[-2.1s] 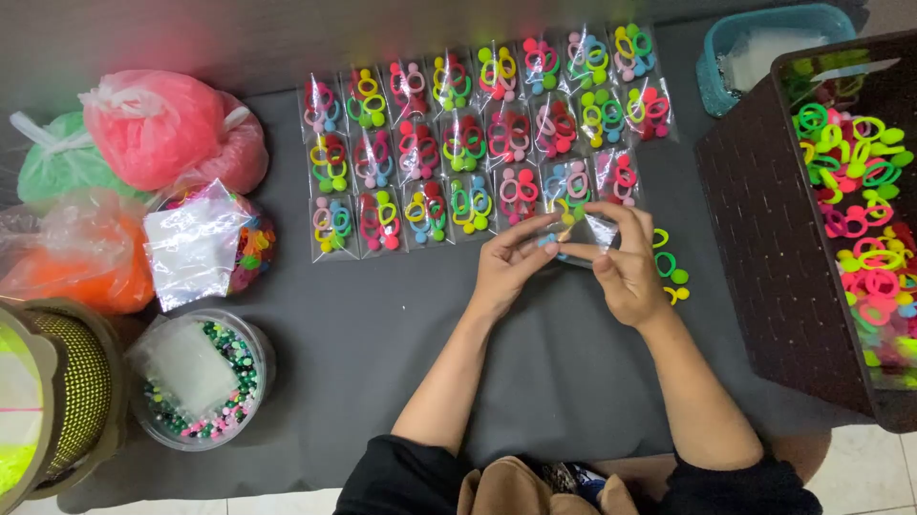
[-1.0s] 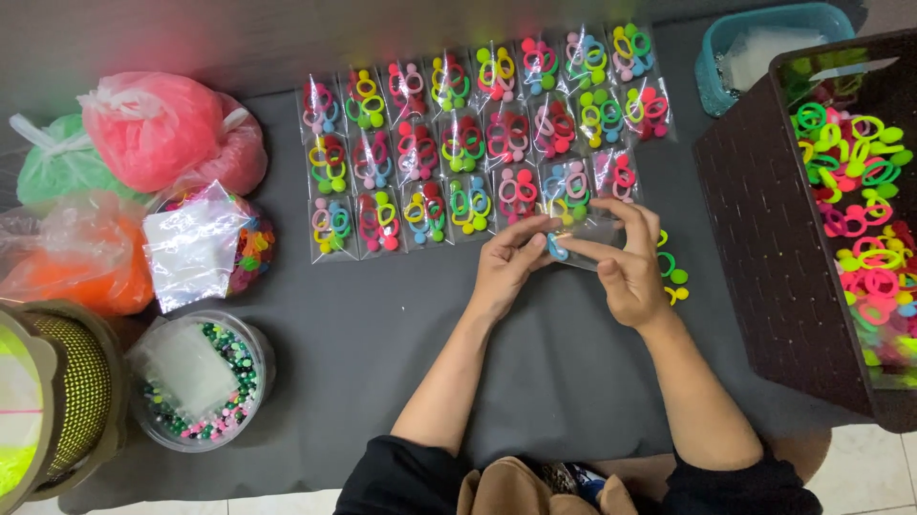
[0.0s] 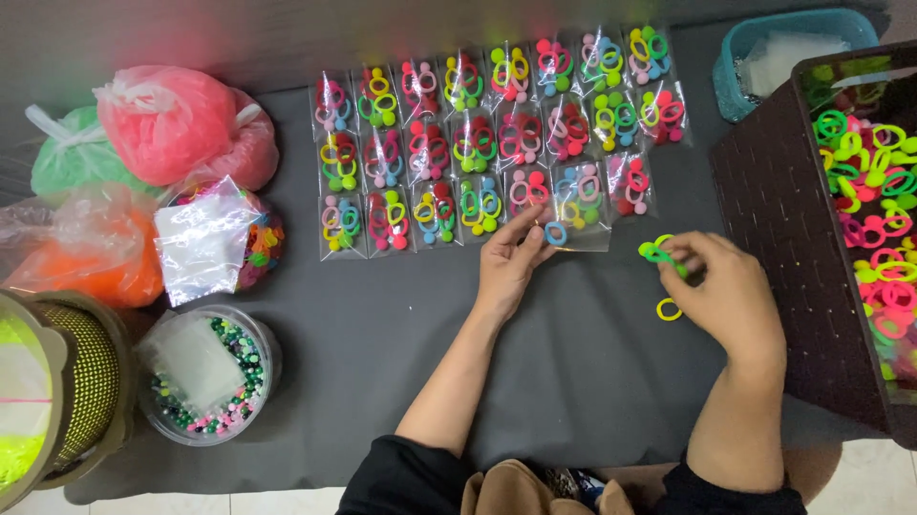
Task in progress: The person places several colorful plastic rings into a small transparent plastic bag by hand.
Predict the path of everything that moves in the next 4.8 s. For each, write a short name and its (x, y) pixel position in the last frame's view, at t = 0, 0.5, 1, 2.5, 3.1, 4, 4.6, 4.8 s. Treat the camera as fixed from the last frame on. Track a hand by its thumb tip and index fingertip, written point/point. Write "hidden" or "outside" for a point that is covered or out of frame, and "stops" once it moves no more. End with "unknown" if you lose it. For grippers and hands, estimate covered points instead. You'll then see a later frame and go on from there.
small clear plastic bag: (576, 233) (582, 236) (585, 239) (595, 261) (598, 274) (589, 270) (589, 255) (587, 255)
light blue ring: (555, 233) (562, 235) (565, 239) (578, 262) (583, 275) (587, 278) (573, 262) (571, 262)
green ring: (659, 255) (633, 232) (624, 239) (613, 248) (592, 259) (588, 252) (579, 242) (576, 239)
left hand: (539, 232)/(540, 206) (545, 231)/(543, 207) (550, 235)/(548, 209) (571, 257)/(576, 227) (576, 271)/(590, 230) (577, 262)/(578, 237) (562, 238)/(567, 227) (560, 236)/(564, 224)
right hand: (668, 269)/(664, 253) (638, 237)/(631, 218) (620, 234)/(629, 228) (604, 253)/(616, 223) (586, 263)/(597, 237) (594, 254)/(597, 243) (601, 249)/(627, 251) (612, 248)/(630, 259)

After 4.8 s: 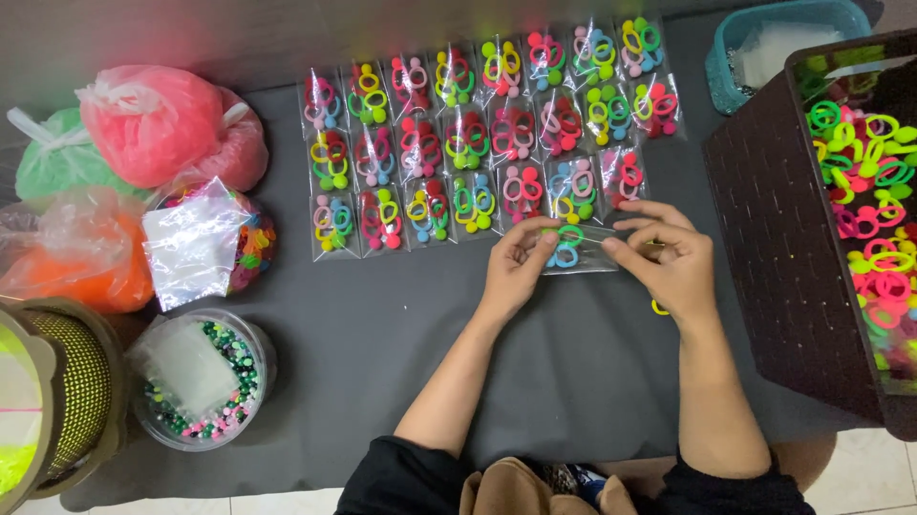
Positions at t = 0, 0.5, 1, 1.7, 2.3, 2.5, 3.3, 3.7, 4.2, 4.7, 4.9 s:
light blue ring: (565, 257) (568, 259) (584, 262) (575, 264) (582, 268) (583, 270) (574, 262) (574, 263) (563, 255) stops
neon lime ring: (667, 236) (667, 236) (667, 236) (667, 236) (667, 236) (667, 236) hidden hidden (660, 238) (651, 213) (611, 223)
left hand: (554, 232)/(558, 220) (557, 238)/(557, 229) (561, 245)/(557, 231) (555, 240)/(546, 228) (564, 249)/(561, 236) (561, 247)/(564, 236) (558, 240)/(561, 226) (559, 241)/(560, 220) (545, 235)/(551, 226) stops
right hand: (605, 243)/(623, 254) (608, 246)/(584, 243) (609, 243)/(585, 236) (616, 241)/(577, 253) (617, 250)/(575, 242) (609, 253)/(570, 241) (634, 233)/(596, 248) (631, 235)/(588, 249) (646, 225)/(669, 220) (664, 210)/(675, 202) (625, 233)/(633, 214)

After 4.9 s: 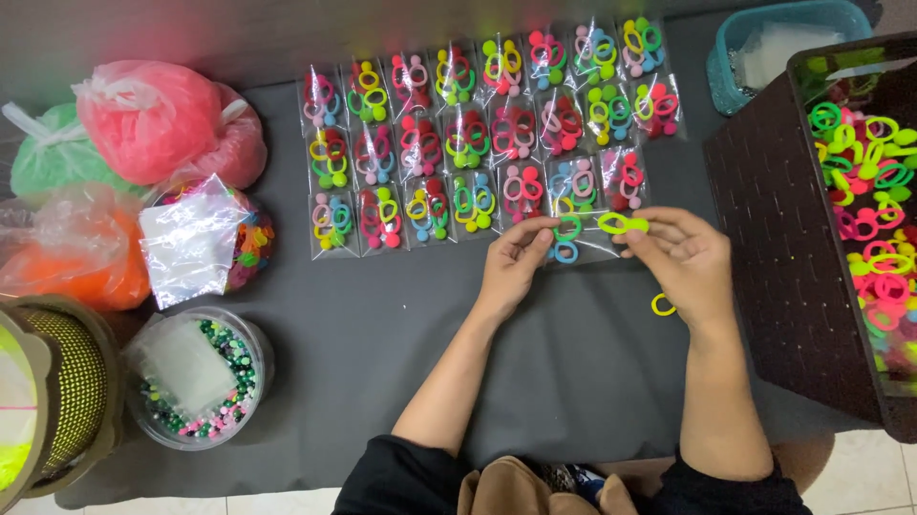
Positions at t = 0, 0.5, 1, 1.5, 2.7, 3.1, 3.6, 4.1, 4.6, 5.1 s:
neon lime ring: (613, 223) (617, 226) (597, 238) (586, 235) (578, 228) (573, 224) (578, 227) (579, 230) (586, 239) (586, 242)
yellow ring: (663, 305) (663, 305) (663, 305) (663, 305) (663, 305) (663, 305) (636, 242) (618, 242) (585, 256) (583, 259)
left hand: (549, 231)/(556, 220) (554, 237)/(562, 225) (564, 240)/(570, 231) (567, 251)/(573, 236) (562, 247)/(562, 217) (561, 244)/(565, 214) (558, 250)/(566, 217) (550, 254)/(569, 218) (555, 260)/(571, 232) (570, 257)/(571, 230)
right hand: (627, 233)/(635, 213) (630, 230)/(636, 218) (612, 241)/(626, 231) (598, 242)/(612, 230) (621, 224)/(622, 222) (647, 289)/(670, 281) (653, 255)/(651, 239) (636, 251)/(632, 245) (606, 263)/(609, 248) (614, 265)/(604, 255)

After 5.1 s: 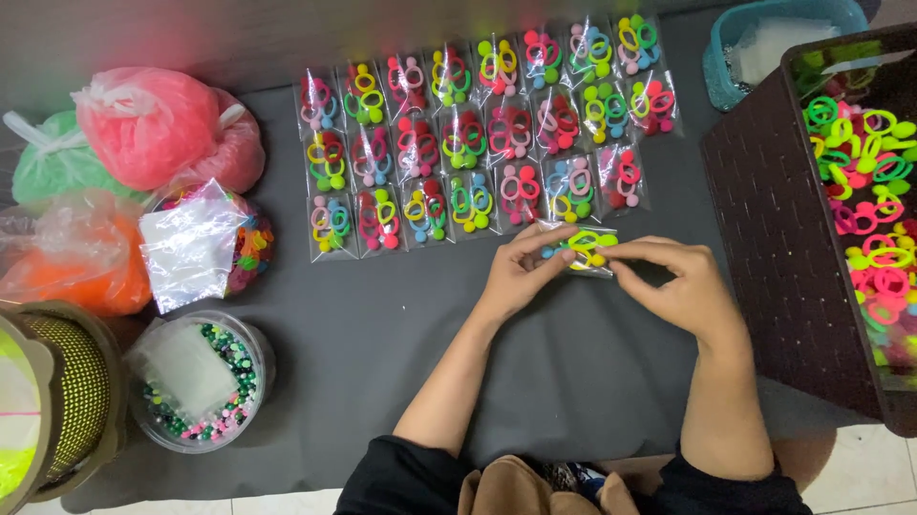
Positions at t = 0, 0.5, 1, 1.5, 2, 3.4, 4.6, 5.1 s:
small clear plastic bag: (582, 250) (582, 254) (577, 250) (577, 236) (598, 249) (583, 257) (603, 245) (674, 207)
light blue ring: (555, 250) (552, 254) (548, 251) (550, 246) (596, 271) (582, 278) (616, 263) (696, 218)
green ring: (565, 242) (562, 244) (559, 240) (558, 229) (582, 249) (571, 272) (599, 261) (663, 224)
neon lime ring: (583, 240) (588, 243) (582, 237) (583, 230) (596, 239) (573, 248) (593, 242) (661, 202)
yellow ring: (580, 257) (581, 260) (579, 257) (580, 245) (605, 254) (595, 258) (615, 240) (687, 201)
left hand: (567, 256)/(568, 229) (574, 257)/(575, 227) (572, 252)/(570, 224) (572, 250)/(550, 200) (583, 264)/(571, 223) (575, 255)/(576, 237) (576, 251)/(575, 214) (569, 247)/(575, 225)
right hand: (612, 263)/(601, 253) (607, 255)/(607, 231) (596, 250)/(611, 244) (600, 246)/(614, 219) (615, 238)/(614, 213) (585, 261)/(592, 218) (608, 246)/(617, 213) (682, 198)/(713, 172)

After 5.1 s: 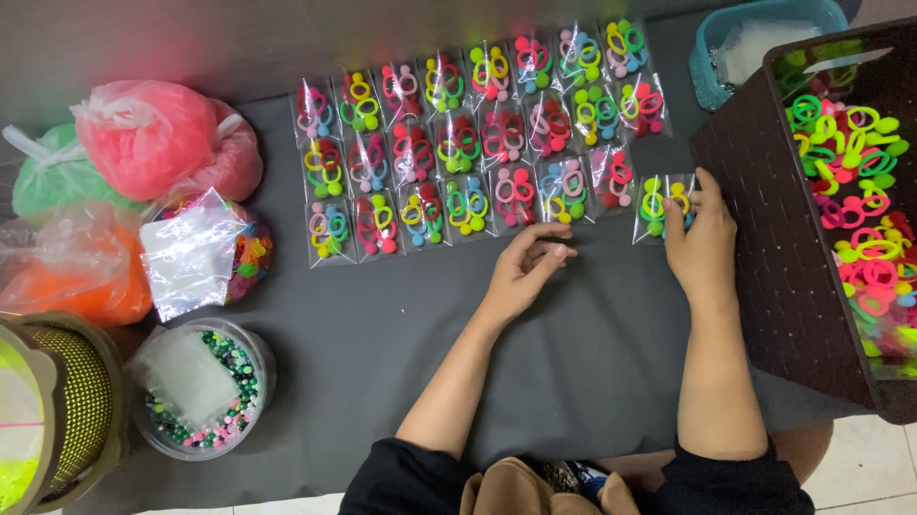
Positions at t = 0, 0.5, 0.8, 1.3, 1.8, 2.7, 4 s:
small clear plastic bag: (665, 207) (661, 200) (661, 173) stops
light blue ring: (686, 217) (668, 221) (671, 196) (668, 192) hidden hidden (668, 190)
green ring: (655, 225) (654, 215) (658, 192) (655, 187) hidden hidden (652, 190)
neon lime ring: (652, 203) (651, 196) (652, 170) stops
yellow ring: (678, 202) (673, 194) (674, 170) stops
left hand: (562, 249)/(568, 227) (560, 247)/(568, 231) (560, 247)/(568, 233) (559, 246)/(568, 235) (559, 246)/(568, 235) (560, 247)/(573, 236) (504, 228)/(511, 276)
right hand: (672, 199)/(702, 172) (648, 227)/(663, 211) (650, 203)/(670, 183) (648, 197)/(667, 178) (607, 212)/(603, 193) (607, 214)/(605, 196) (528, 256)/(535, 296)

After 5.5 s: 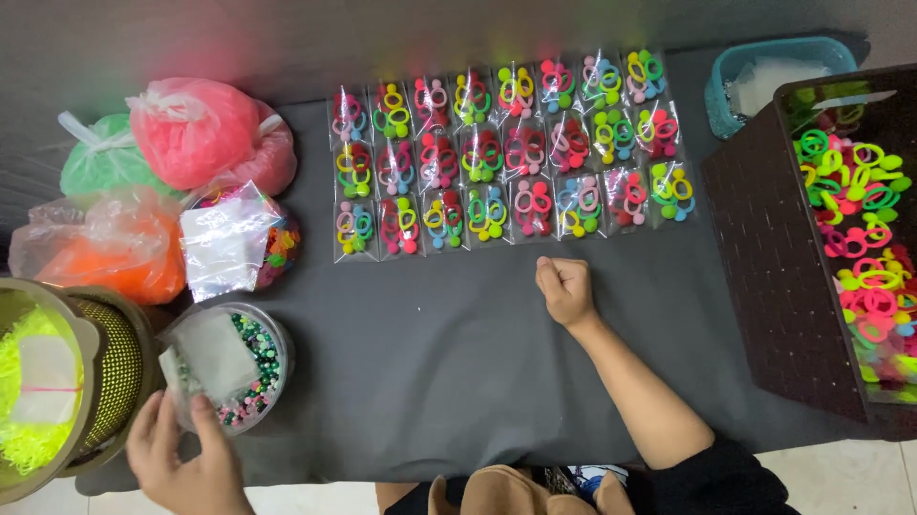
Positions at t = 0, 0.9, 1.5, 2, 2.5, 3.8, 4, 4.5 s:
small clear plastic bag: (182, 383) (542, 254) (546, 256) (545, 264) (557, 271) (548, 265) (548, 265) (558, 266)
left hand: (198, 393)/(168, 392) (543, 266)/(530, 221) (550, 262)/(538, 241) (546, 264)/(549, 247) (557, 266)/(555, 247) (550, 252)/(533, 225) (546, 250)/(533, 231) (554, 256)/(545, 238)
right hand: (542, 260)/(557, 295) (571, 247)/(559, 265) (562, 256)/(559, 265) (556, 251)/(556, 254) (561, 255)/(566, 236) (565, 243)/(590, 231) (564, 243)/(584, 236) (573, 241)/(594, 241)

